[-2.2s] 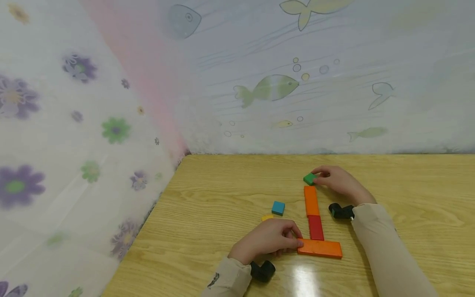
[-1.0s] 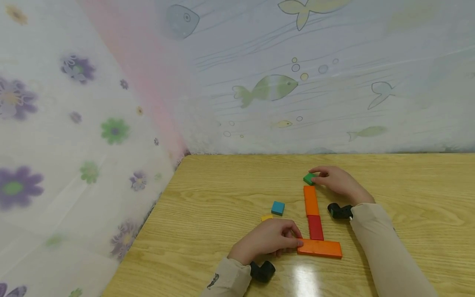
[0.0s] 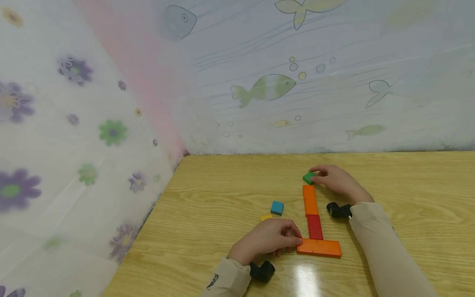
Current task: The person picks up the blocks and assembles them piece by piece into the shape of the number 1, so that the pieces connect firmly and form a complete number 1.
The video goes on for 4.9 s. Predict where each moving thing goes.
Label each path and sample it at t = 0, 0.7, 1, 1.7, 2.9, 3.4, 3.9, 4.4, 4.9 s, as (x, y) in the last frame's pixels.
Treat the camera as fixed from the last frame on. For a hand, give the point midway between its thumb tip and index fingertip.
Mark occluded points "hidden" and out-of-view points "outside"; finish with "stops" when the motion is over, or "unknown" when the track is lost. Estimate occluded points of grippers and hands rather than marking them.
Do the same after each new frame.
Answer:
left hand: (299, 241) (299, 240) (299, 239) (290, 224) (271, 220) stops

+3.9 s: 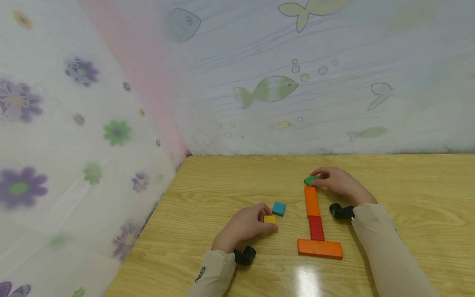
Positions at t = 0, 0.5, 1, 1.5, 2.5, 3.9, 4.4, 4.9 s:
left hand: (273, 222) (272, 219) (272, 219) (271, 218) (271, 216) (270, 214) (270, 213) (268, 210)

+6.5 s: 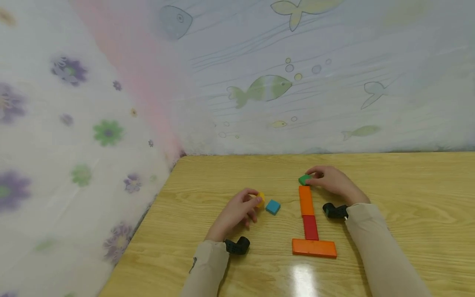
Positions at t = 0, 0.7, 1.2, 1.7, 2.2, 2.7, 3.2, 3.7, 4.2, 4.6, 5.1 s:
small yellow square block: (260, 200) (268, 185) (280, 181) (283, 187) (287, 189) (290, 189) (290, 186) stops
left hand: (259, 196) (269, 183) (282, 182) (285, 188) (285, 189) (285, 188) stops

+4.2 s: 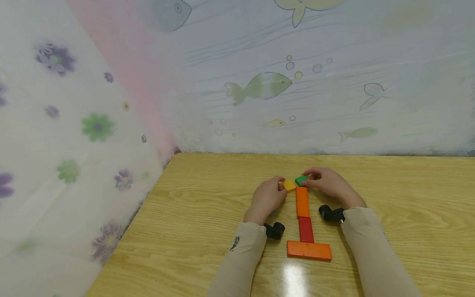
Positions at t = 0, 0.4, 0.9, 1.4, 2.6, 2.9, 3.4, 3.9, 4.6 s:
left hand: (283, 186) (283, 186) (280, 185) (283, 186) (286, 185) (287, 185) (280, 184) (265, 190) (266, 197)

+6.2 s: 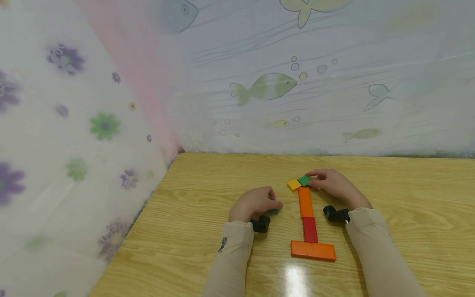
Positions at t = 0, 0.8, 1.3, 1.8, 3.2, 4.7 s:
small blue square block: (275, 210) (279, 202) (278, 200) (279, 197) (287, 189) (286, 190)
left hand: (275, 204) (278, 203) (278, 201) (276, 197) (284, 190) (263, 183)
right hand: (305, 179) (305, 178) (305, 177) (305, 177) (304, 177) (348, 191)

